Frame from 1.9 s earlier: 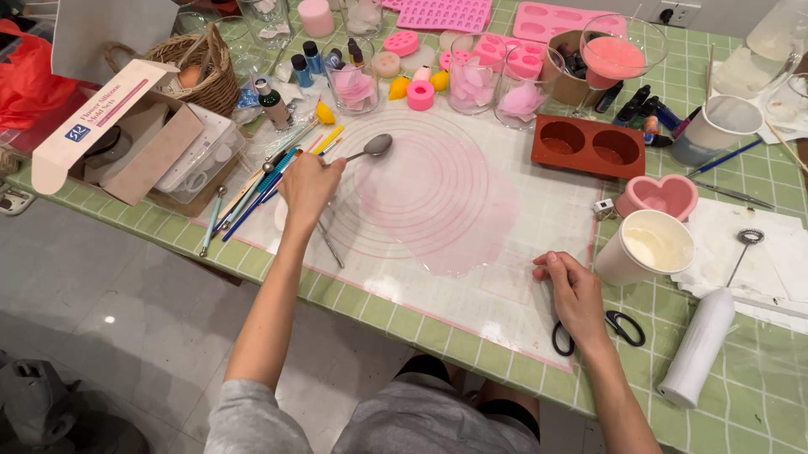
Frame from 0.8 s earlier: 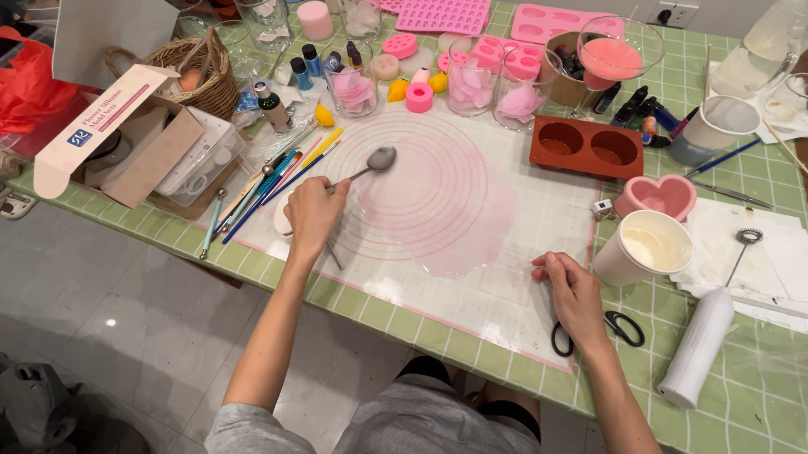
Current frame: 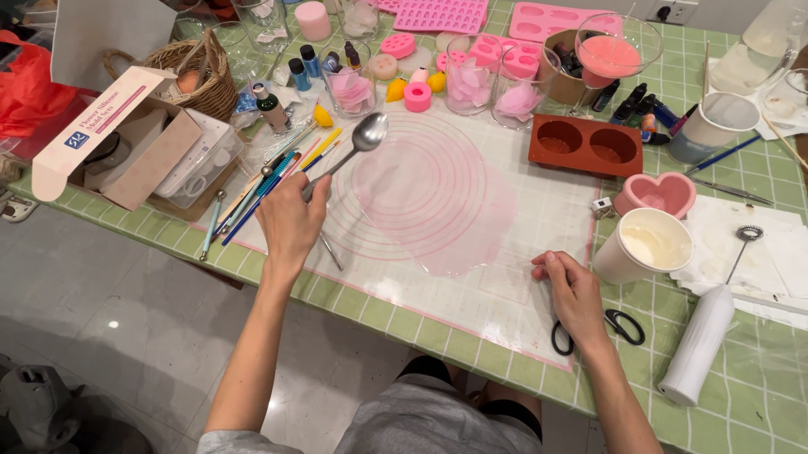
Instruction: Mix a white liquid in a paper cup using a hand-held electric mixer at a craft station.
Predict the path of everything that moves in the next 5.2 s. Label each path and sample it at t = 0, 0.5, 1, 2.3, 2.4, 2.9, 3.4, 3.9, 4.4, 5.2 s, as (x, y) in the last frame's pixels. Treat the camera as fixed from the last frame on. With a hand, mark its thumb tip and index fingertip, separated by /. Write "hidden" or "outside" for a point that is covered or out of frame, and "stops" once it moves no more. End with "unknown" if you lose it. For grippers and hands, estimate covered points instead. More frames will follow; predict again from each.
metal spoon: (345, 159) (346, 176) (372, 155) (369, 154) (367, 148) (351, 134) (341, 142) (440, 90) outside outside
left hand: (327, 179)/(308, 196) (333, 188)/(319, 200) (363, 160)/(345, 175) (361, 165)/(349, 171) (352, 157)/(339, 166) (320, 152)/(312, 180) (304, 170)/(305, 196) (392, 117)/(395, 150) outside outside
right hand: (550, 256)/(536, 264) (550, 256)/(535, 264) (550, 256)/(536, 264) (543, 263)/(539, 268) (540, 267)/(541, 270) (558, 244)/(557, 239) (598, 202)/(582, 206) outside outside outside

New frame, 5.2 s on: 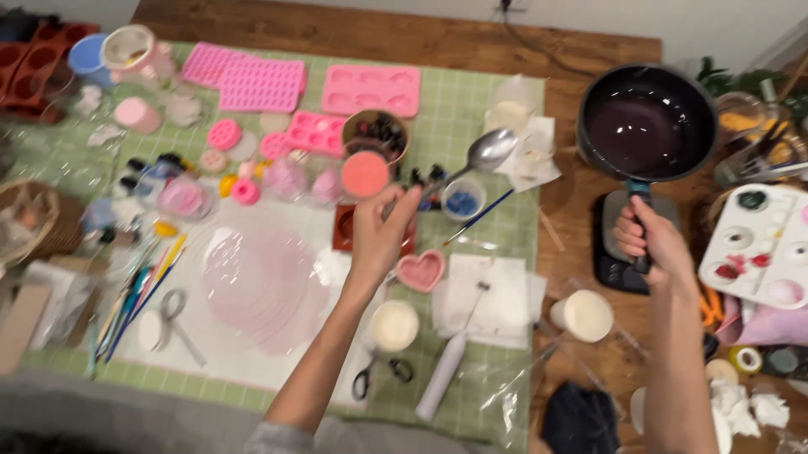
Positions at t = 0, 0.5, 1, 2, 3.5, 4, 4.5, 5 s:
metal spoon: (448, 179) (313, 280) (178, 337) (112, 295) (170, 293) (167, 312) (175, 293) (180, 279)
black saucepan: (646, 124) (423, 260) (215, 331) (206, 294) (242, 318) (243, 318) (244, 314) (244, 310)
left hand: (414, 192)/(408, 220) (278, 266)/(279, 285) (143, 318)/(148, 336) (64, 297)/(80, 319) (141, 306)/(161, 310) (133, 322)/(150, 337) (143, 301)/(161, 312) (150, 288)/(169, 297)
right hand: (637, 199)/(631, 216) (438, 349)/(433, 367) (256, 414)/(256, 436) (244, 367)/(246, 384) (277, 399)/(271, 420) (278, 400)/(274, 421) (280, 396)/(274, 419) (280, 392)/(275, 415)

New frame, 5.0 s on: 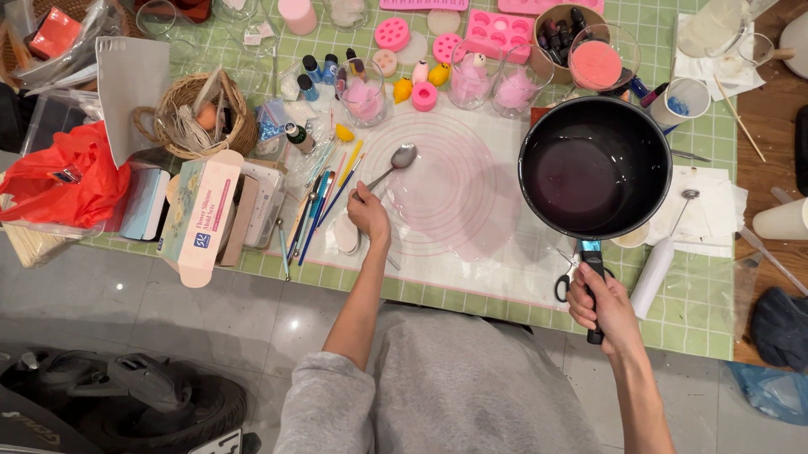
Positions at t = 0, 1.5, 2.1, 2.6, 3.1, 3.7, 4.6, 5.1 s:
metal spoon: (384, 175) (384, 179) (382, 175) (380, 199) (384, 198) (374, 214) (479, 144) (556, 150)
black saucepan: (595, 168) (557, 174) (557, 174) (554, 175) (555, 174) (556, 176) (581, 153) (608, 143)
left hand: (358, 182)/(369, 195) (366, 187)/(372, 199) (361, 182)/(372, 196) (353, 212)/(367, 228) (356, 211)/(370, 228) (344, 229)/(360, 244) (424, 148)/(435, 169) (537, 160)/(515, 158)
right hand: (585, 264)/(582, 286) (556, 266)/(554, 284) (557, 265)/(556, 284) (555, 266)/(554, 285) (555, 267)/(554, 285) (557, 267)/(556, 286) (582, 251)/(579, 271) (606, 248)/(603, 271)

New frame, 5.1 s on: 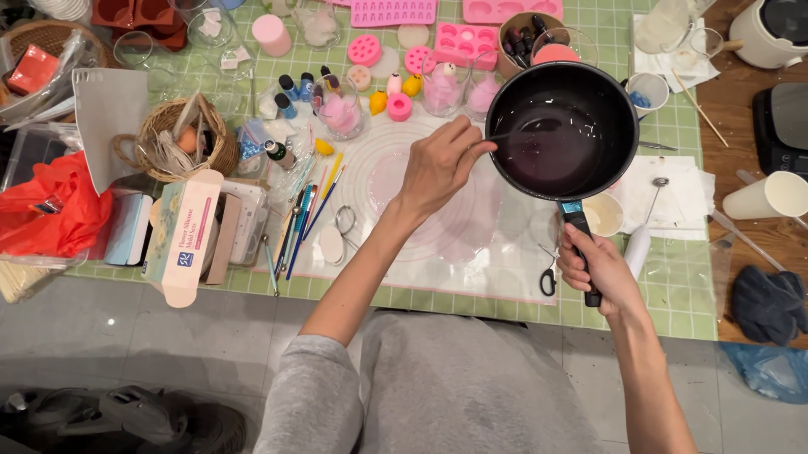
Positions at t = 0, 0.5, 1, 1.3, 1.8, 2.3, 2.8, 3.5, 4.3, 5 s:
metal spoon: (508, 134) (522, 147) (561, 116) (547, 110) (428, 116) (432, 151) (427, 145) (414, 141) (428, 144) (420, 145)
black saucepan: (562, 130) (583, 124) (617, 117) (608, 122) (595, 126) (628, 130) (616, 126) (608, 124) stops
left hand: (491, 144)/(473, 144) (504, 168)/(499, 151) (533, 130)/(539, 109) (510, 111)/(507, 109) (389, 120)/(398, 137) (408, 153)/(414, 166) (400, 148)/(407, 162) (387, 147)/(395, 160) (399, 150)/(408, 163) (389, 151)/(397, 164)
right hand: (570, 227)/(569, 248) (587, 221)/(583, 242) (612, 217)/(607, 237) (606, 220)/(601, 240) (591, 218)/(588, 237) (618, 218)/(612, 236) (609, 211)/(603, 229) stops

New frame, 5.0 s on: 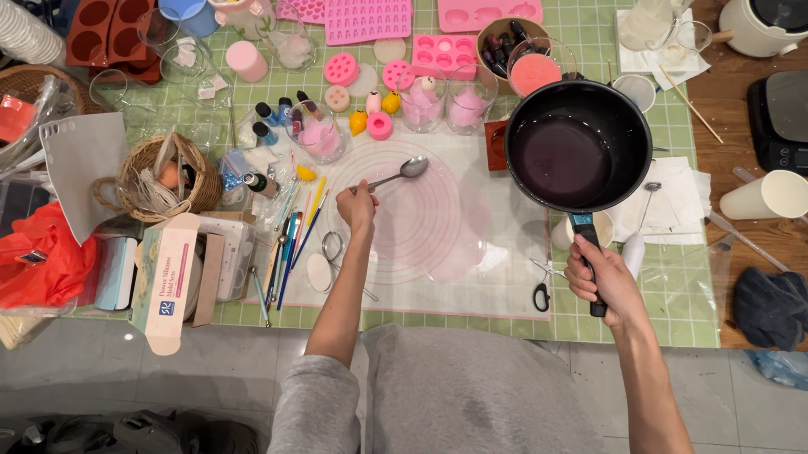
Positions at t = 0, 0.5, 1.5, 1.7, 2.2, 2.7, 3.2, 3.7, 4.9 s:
metal spoon: (390, 178) (408, 143) (612, 173) (666, 157) (667, 185) stops
black saucepan: (578, 146) (567, 149) (672, 147) (717, 134) (795, 106) (781, 131) (715, 166) (692, 186) (692, 186)
white hand-held electric mixer: (634, 253) (634, 253) (634, 253) (634, 253) (646, 247) (668, 248) (595, 200) (545, 250) (553, 271)
left hand: (363, 180)/(372, 192) (370, 151)/(379, 165) (620, 162)/(579, 182) (665, 141)/(620, 164) (646, 274)/(636, 257) (676, 260)/(645, 246) (601, 221)/(579, 205) (546, 275)/(525, 257) (541, 294)/(532, 275)
right hand: (580, 238)/(577, 258) (571, 240)/(570, 260) (671, 245)/(663, 265) (727, 228)/(720, 248) outside (806, 215)/(804, 235) (729, 239)/(724, 256) (736, 258)/(702, 268) (675, 313)/(686, 298)

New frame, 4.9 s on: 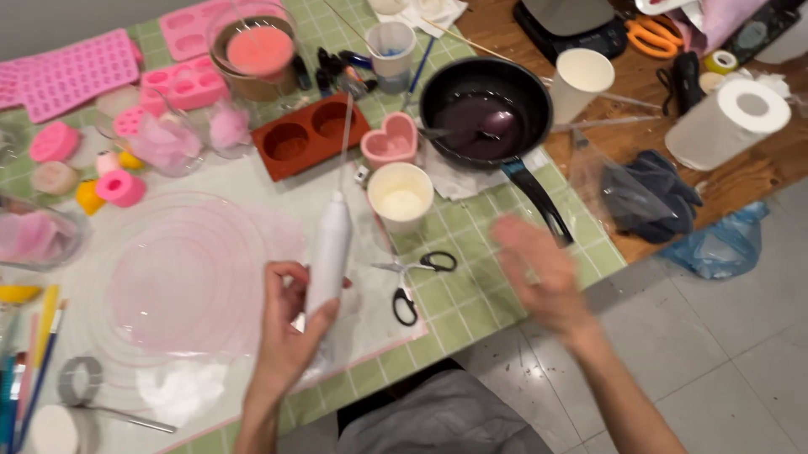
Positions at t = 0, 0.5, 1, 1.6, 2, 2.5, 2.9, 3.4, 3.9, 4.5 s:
white hand-held electric mixer: (328, 262) (321, 217) (215, 188) (99, 192) (73, 248) (94, 258) (81, 274) (90, 277) (99, 284) (94, 291)
paper cup of white liquid: (400, 198) (400, 198) (400, 198) (400, 198) (389, 192) (405, 224) (426, 220) (413, 218) (395, 236) (423, 225)
dark gray cloth: (650, 195) (615, 193) (630, 179) (617, 210) stops
left hand: (333, 303)/(306, 280) (318, 270)/(295, 214) (201, 230)/(173, 200) outside/(17, 203) outside outside/(16, 270) outside/(10, 285) outside/(10, 289) outside/(45, 293) outside/(16, 307)
right hand: (511, 249)/(508, 223) (619, 226)/(626, 184) (637, 194)/(650, 188) (506, 255)/(514, 200) (380, 229)/(399, 172) (395, 248)/(408, 193) (402, 250)/(432, 199) (402, 252)/(415, 197) (412, 264)/(391, 211) (403, 255)/(427, 197)

